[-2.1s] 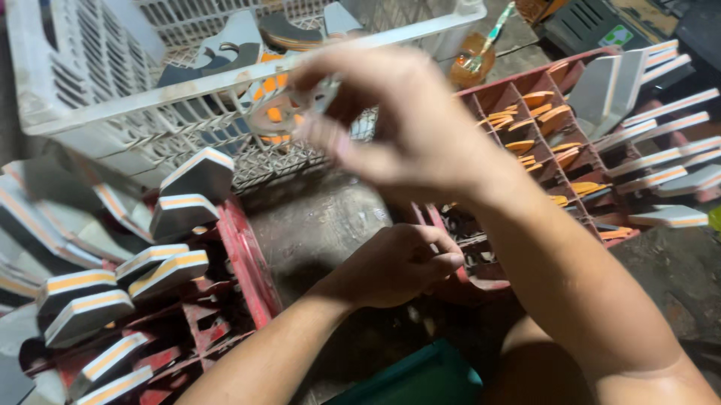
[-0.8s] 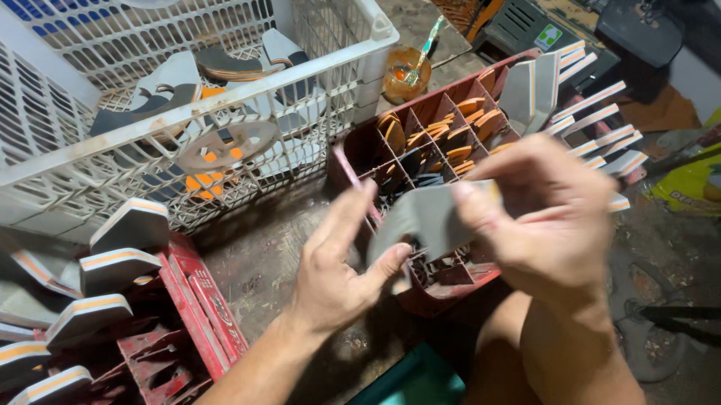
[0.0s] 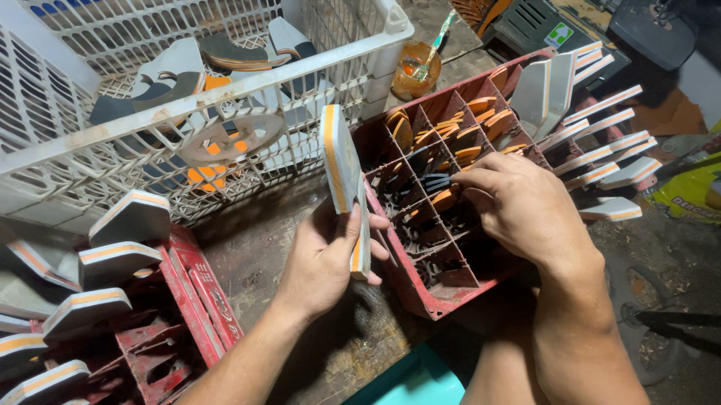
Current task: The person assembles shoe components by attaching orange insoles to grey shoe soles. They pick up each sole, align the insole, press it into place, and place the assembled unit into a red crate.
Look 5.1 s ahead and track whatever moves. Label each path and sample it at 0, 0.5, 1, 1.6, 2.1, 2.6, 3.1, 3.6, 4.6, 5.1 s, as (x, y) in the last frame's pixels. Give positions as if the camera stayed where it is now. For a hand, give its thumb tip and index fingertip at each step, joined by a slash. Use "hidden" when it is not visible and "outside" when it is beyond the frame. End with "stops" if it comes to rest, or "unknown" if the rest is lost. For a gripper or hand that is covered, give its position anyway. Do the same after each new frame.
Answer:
grey sole with orange stripe: (348, 189) (353, 189) (354, 191) (352, 189) (354, 190) (354, 192) (367, 192) (368, 194) (357, 192) (360, 195)
curved orange insole: hidden hidden hidden (498, 209) (475, 179) (422, 212) (391, 228) (391, 230) (384, 229) (387, 235)
left hand: (361, 210)/(368, 188) (365, 220)/(372, 200) (365, 214)/(378, 208) (365, 212)/(377, 198) (362, 213)/(385, 214) (368, 218)/(393, 212) (378, 233)/(384, 197) (381, 234)/(390, 200) (384, 235)/(392, 212) (387, 241)/(396, 215)
right hand: (471, 198)/(455, 179) (467, 205)/(462, 189) (481, 208)/(468, 194) (489, 231)/(474, 198) (515, 174)/(502, 135) (418, 214)/(421, 158) (386, 219)/(387, 180) (385, 219)/(388, 183) (390, 309)/(381, 169) (393, 301)/(380, 178)

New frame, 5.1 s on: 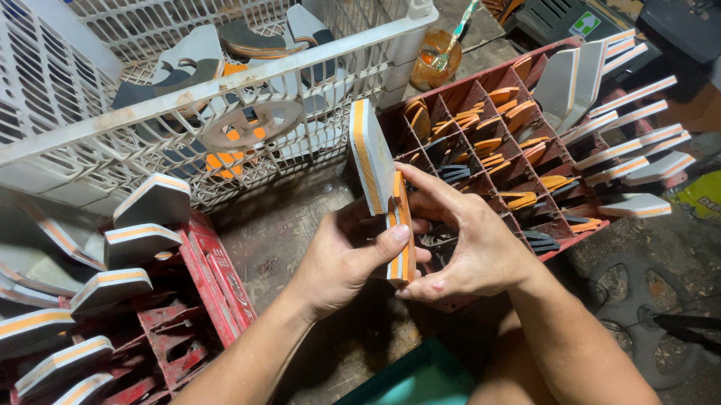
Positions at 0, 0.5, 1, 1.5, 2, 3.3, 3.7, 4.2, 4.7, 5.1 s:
grey sole with orange stripe: (380, 183) (379, 187) (410, 234) (412, 165) (423, 165) (393, 158) (429, 162) (457, 220) (583, 186) (521, 185)
curved orange insole: (403, 225) (403, 225) (414, 283) (423, 222) (425, 223) (403, 202) (440, 199) (486, 207) hidden hidden
curved orange insole: hidden hidden hidden hidden hidden hidden hidden hidden (491, 172) (418, 244)
left hand: (404, 231)/(412, 206) (399, 232)/(411, 206) (413, 258)/(385, 160) (408, 241)/(410, 213) (405, 246)/(425, 235) (407, 239)/(395, 223) (424, 266)/(398, 238) (393, 228)/(386, 229) (392, 206)/(397, 208) (409, 243)/(411, 229)
right hand: (408, 292)/(398, 168) (405, 296)/(399, 165) (410, 246)/(392, 190) (435, 198)/(436, 186) (453, 184)/(431, 165) (419, 184)/(414, 159) (437, 201)/(434, 154) (497, 225)/(492, 204) (546, 165)/(568, 147) (449, 191)/(467, 164)

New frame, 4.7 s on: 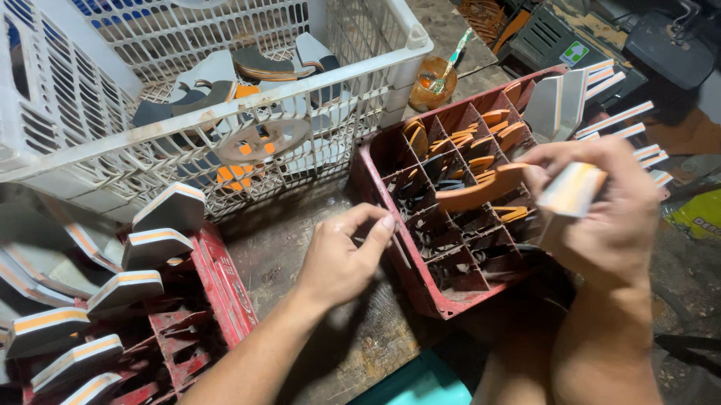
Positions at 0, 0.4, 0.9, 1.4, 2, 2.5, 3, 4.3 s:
grey sole with orange stripe: (569, 202) (513, 201) (444, 171) (446, 184) (441, 188) (438, 189) (437, 186) (424, 174)
curved orange insole: (484, 189) (417, 256) (395, 219) (392, 209) (395, 211) (395, 211) (394, 211) (401, 224)
left hand: (392, 220)/(397, 222) (408, 254)/(411, 242) (398, 227)/(392, 211) (399, 229)/(390, 205) (398, 231)/(390, 207) (399, 232)/(391, 207) (399, 233)/(392, 209) (381, 243)/(366, 175)
right hand: (534, 182)/(554, 166) (446, 206)/(462, 182) (437, 188)/(424, 170) (418, 207)/(418, 182) (411, 211)/(407, 189) (409, 213)/(403, 195) (407, 213)/(403, 190) (418, 209)/(415, 175)

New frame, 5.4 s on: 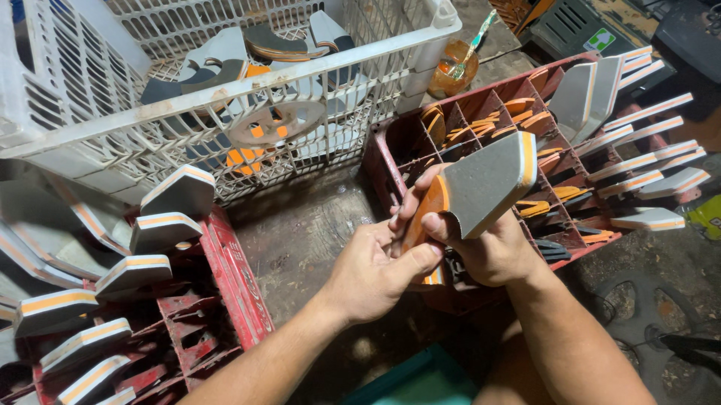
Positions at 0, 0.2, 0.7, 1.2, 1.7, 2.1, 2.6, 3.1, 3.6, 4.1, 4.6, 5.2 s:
grey sole with orange stripe: (471, 194) (468, 193) (472, 177) (480, 190) (449, 284) (500, 77) (288, 45) stops
curved orange insole: (426, 216) (425, 216) (434, 228) (437, 253) (399, 274) (468, 148) (258, 62) stops
red divided crate: (151, 313) (151, 313) (151, 313) (151, 313) (151, 313) (151, 313) (151, 313) (151, 313) outside (96, 396) (101, 367) (98, 360)
red divided crate: (513, 178) (513, 178) (513, 178) (513, 178) (513, 178) (513, 178) (513, 178) (515, 162) (461, 195) (449, 212) stops
left hand: (433, 253)/(440, 239) (431, 254)/(438, 240) (429, 259)/(443, 223) (420, 249)/(433, 239) (369, 201)/(427, 232) (395, 197)/(397, 215) (404, 233)/(391, 232) (325, 287)/(285, 268) (295, 335)/(256, 321) (345, 319)/(310, 298) (336, 301)/(310, 290) (341, 328)/(304, 312)
right hand: (429, 219)/(421, 186) (428, 219)/(419, 187) (445, 197)/(426, 152) (444, 172)/(442, 172) (395, 308)/(414, 227) (495, 95)/(489, 81) (391, 107)/(406, 63) (409, 263)/(428, 225) (335, 310)/(344, 258) (338, 358)/(319, 274) (333, 388)/(310, 275) outside/(314, 314)

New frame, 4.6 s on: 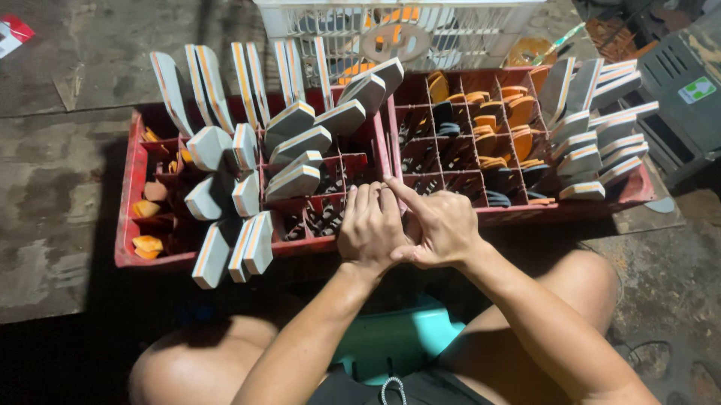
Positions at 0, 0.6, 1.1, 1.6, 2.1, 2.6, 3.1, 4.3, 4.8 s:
grey sole with orange stripe: (377, 77) (377, 77) (377, 77) (386, 88) (526, 35) (458, 140) (413, 159) (423, 158) (414, 155)
curved black insole: hidden hidden hidden hidden hidden hidden hidden (457, 111) (463, 173)
left hand: (403, 202)/(386, 189) (405, 216)/(380, 199) (412, 256)/(386, 201) (405, 212)/(394, 190) (404, 201)/(394, 168) (415, 195)/(402, 151) (411, 207)/(414, 205) (421, 211)/(422, 206) (414, 206)/(425, 209)
right hand: (386, 257)/(392, 175) (381, 277)/(389, 197) (398, 240)/(401, 197) (408, 112)/(391, 83) (552, 62)/(577, 30) (479, 167)/(474, 120) (540, 213)/(529, 189) (468, 113)/(465, 96) (455, 183)/(458, 140)

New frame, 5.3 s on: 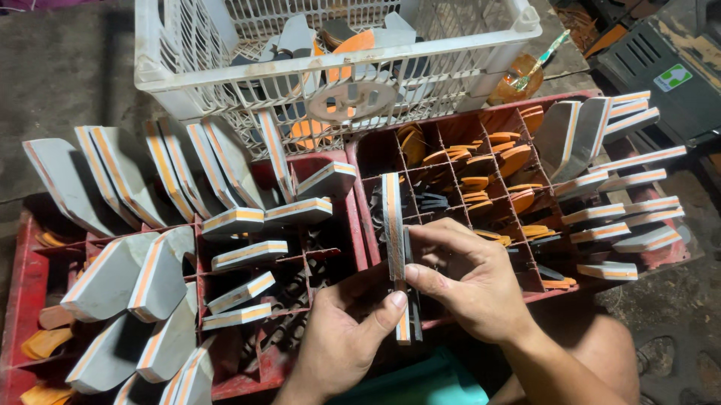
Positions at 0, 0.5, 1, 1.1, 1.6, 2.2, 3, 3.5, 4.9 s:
grey sole with orange stripe: (397, 253) (392, 252) (388, 250) (383, 248) (372, 237) (374, 236) (417, 211) (425, 220) (455, 231)
curved black insole: (413, 283) (410, 288) (408, 290) (404, 289) (399, 274) (398, 271) (421, 267) (421, 272) hidden
left hand: (401, 299)/(408, 274) (399, 298)/(407, 276) (400, 299)/(407, 278) (398, 295)/(404, 276) (391, 287)/(391, 258) (391, 285)/(396, 259) (394, 285)/(399, 272) (432, 325)/(412, 276) (424, 317)/(383, 308)
right hand: (410, 276)/(402, 234) (409, 278)/(402, 236) (405, 274)/(398, 235) (401, 276)/(395, 231) (402, 346)/(390, 226) (397, 338)/(396, 221) (445, 235)/(437, 213) (450, 246)/(452, 224) (439, 260)/(418, 216)

